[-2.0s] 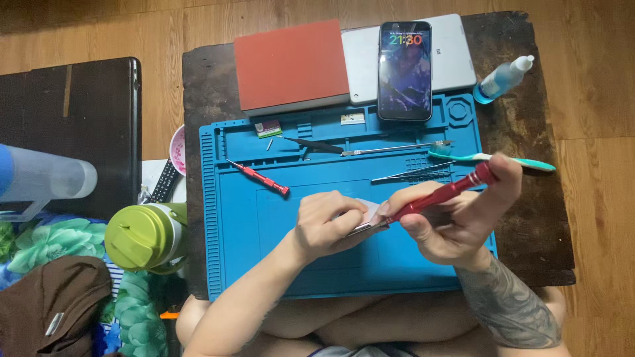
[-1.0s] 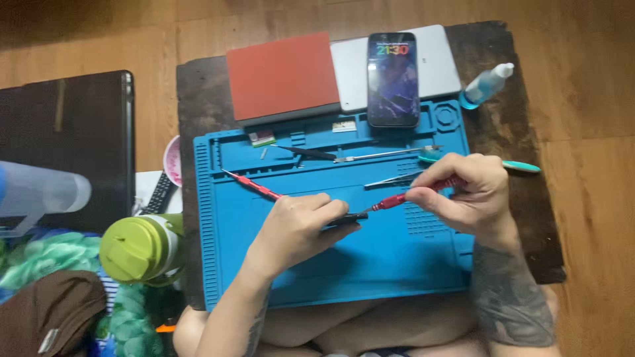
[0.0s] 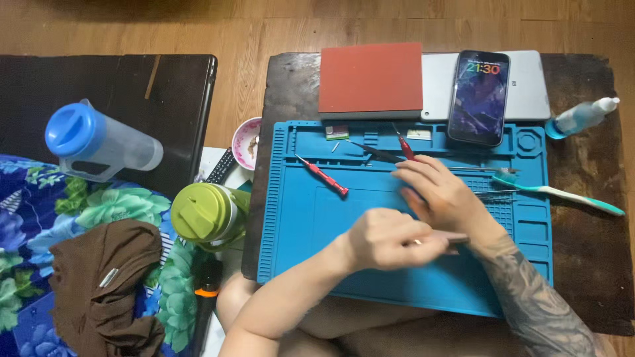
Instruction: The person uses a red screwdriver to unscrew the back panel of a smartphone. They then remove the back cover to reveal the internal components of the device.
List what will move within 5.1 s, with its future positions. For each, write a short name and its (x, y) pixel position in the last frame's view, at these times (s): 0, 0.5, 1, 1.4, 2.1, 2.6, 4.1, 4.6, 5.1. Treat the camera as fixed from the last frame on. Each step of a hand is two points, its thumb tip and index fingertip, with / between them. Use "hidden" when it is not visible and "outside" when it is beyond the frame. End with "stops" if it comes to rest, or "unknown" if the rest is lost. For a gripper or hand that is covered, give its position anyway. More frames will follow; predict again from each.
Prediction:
white smartphone: (443, 239) (441, 248) (431, 242) (434, 247) (435, 243) (435, 244) (428, 233) (425, 234) (429, 238)
red precision screwdriver: (409, 153) (396, 158) (526, 204) (534, 267) (541, 266) (536, 271) (473, 240) (457, 227) (477, 235)
left hand: (438, 247)/(442, 252) (441, 257)/(435, 258) (441, 259)/(415, 255) (447, 277)/(427, 261) (447, 272)/(428, 253) (444, 269)/(428, 253) (444, 244)/(443, 233) (443, 242)/(450, 230) (450, 251)/(453, 238)
right hand: (405, 191)/(396, 175) (407, 183)/(391, 185) (497, 206)/(504, 194) outside/(487, 280) (513, 285)/(585, 274) (512, 287)/(554, 296) (456, 250)/(466, 233) (448, 241)/(466, 226) (480, 251)/(504, 245)

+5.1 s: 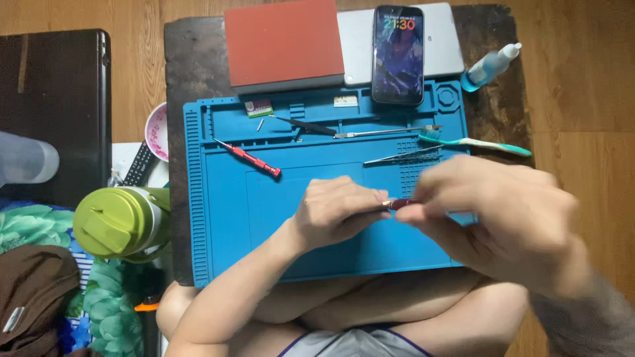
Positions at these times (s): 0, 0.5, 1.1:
left hand: (386, 220)/(387, 206) (385, 218)/(383, 204) (380, 214)/(367, 210)
right hand: (406, 221)/(429, 211) (407, 200)/(438, 213) (412, 205)/(373, 211)

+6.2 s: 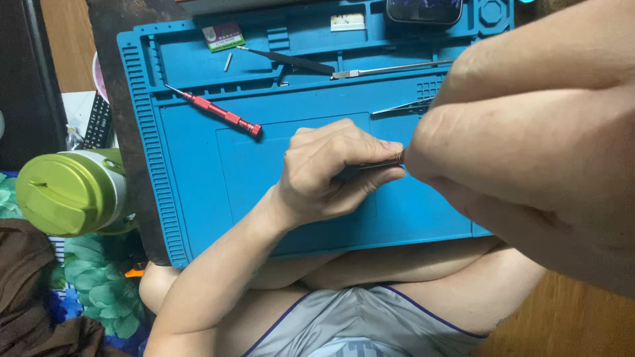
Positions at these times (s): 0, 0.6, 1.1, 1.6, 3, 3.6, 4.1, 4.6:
white smartphone: (365, 168) (358, 167) (357, 170) (354, 169) (359, 170) (356, 164) (355, 172) (387, 192)
red precision screwdriver: hidden hidden hidden hidden (404, 166) hidden hidden (469, 169)
left hand: (402, 179)/(392, 158) (395, 177)/(387, 155) (395, 176)/(381, 160) (398, 181)/(380, 160) (399, 180)/(390, 157) (395, 172)/(387, 155) (392, 180)/(384, 163) (413, 223)/(390, 205)

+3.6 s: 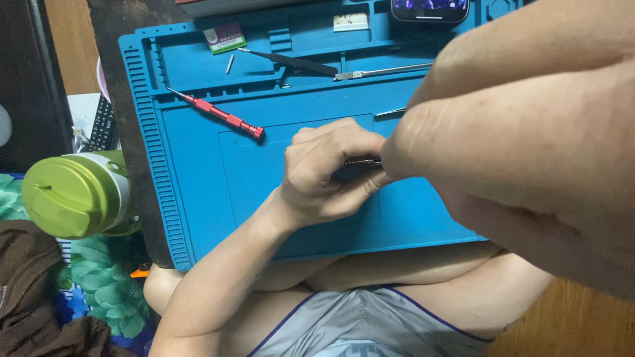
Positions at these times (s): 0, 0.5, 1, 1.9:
white smartphone: (359, 166) (359, 173) (390, 194) (386, 200)
red precision screwdriver: hidden hidden (476, 169) (587, 206)
left hand: (399, 174)/(391, 156) (396, 182)/(388, 165) (418, 226)/(394, 207) (417, 215)/(404, 190)

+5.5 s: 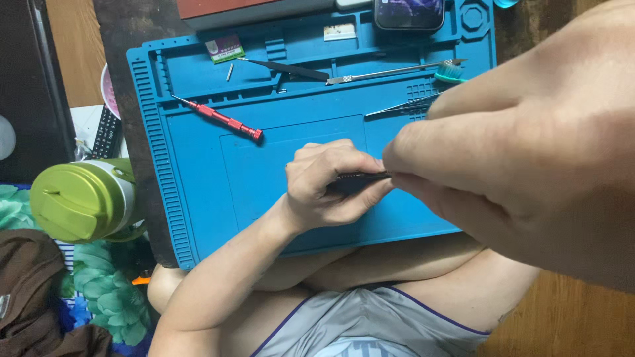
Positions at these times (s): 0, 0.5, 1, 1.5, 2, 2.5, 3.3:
white smartphone: (359, 180) (355, 181) (363, 178) (387, 212) (412, 259) (401, 289) (373, 247)
left hand: (396, 188)/(381, 170) (390, 185)/(379, 173) (393, 182)/(387, 176) (395, 241)/(391, 246) (374, 298)/(373, 300) (367, 330)/(362, 322) (359, 276)/(370, 266)

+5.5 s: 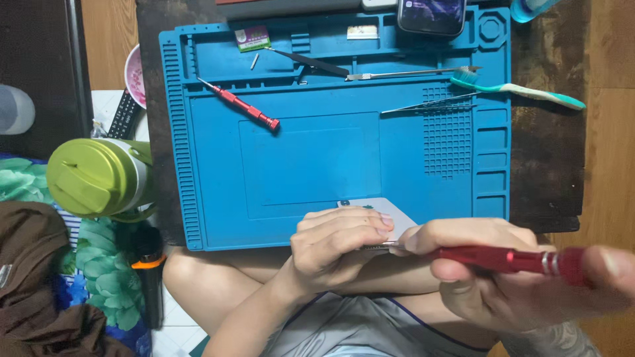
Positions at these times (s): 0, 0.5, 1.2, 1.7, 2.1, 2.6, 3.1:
white smartphone: (383, 222) (380, 223) (380, 222) (379, 221) (378, 224) (361, 198) (364, 194)
red precision screwdriver: (501, 260) (497, 261) (493, 272) (493, 269) (461, 270) (450, 185) (445, 198)
left hand: (378, 245)/(383, 237) (380, 249)/(384, 238) (379, 247)/(383, 236) (380, 249)/(383, 238) (383, 230)/(388, 219) (379, 201)/(388, 184) (378, 197)/(382, 185)
right hand: (445, 277)/(418, 246) (441, 277)/(420, 264) (431, 288)/(416, 248) (434, 290)/(416, 250) (409, 270)/(414, 241) (398, 198)/(416, 176) (391, 207)/(399, 189)

